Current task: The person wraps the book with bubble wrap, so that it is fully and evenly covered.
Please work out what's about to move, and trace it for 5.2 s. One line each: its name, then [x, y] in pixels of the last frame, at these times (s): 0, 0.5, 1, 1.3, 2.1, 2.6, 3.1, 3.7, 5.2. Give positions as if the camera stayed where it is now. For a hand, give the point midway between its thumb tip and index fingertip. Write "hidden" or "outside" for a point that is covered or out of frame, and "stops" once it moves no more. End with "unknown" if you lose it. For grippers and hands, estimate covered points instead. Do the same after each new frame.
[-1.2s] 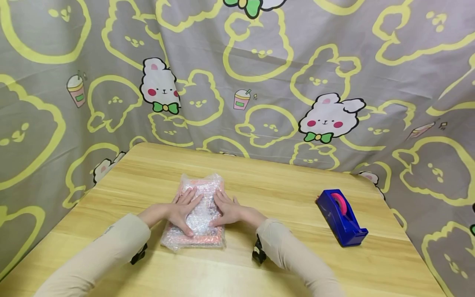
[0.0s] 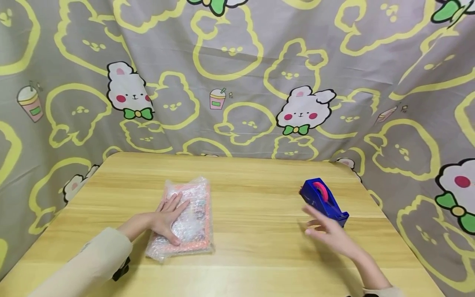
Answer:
strip of clear tape: hidden hidden hidden [337, 209] [348, 214] [348, 221] [348, 216] [347, 215] [343, 215]
right hand: [307, 217] [347, 199] [348, 200] [343, 201] [357, 203] [355, 218] [351, 213] [346, 214] [343, 218]

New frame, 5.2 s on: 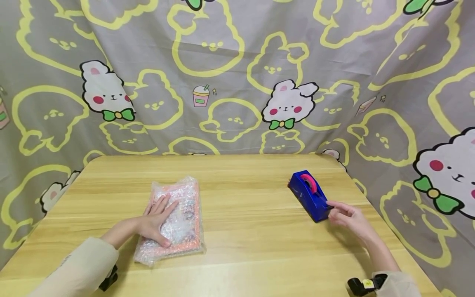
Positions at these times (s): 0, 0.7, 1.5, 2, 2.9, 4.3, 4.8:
strip of clear tape: [330, 206] [273, 198] [209, 201] [199, 199] [193, 209] [186, 222] [189, 221]
right hand: [329, 209] [274, 195] [215, 195] [204, 198] [200, 194] [197, 202] [198, 203]

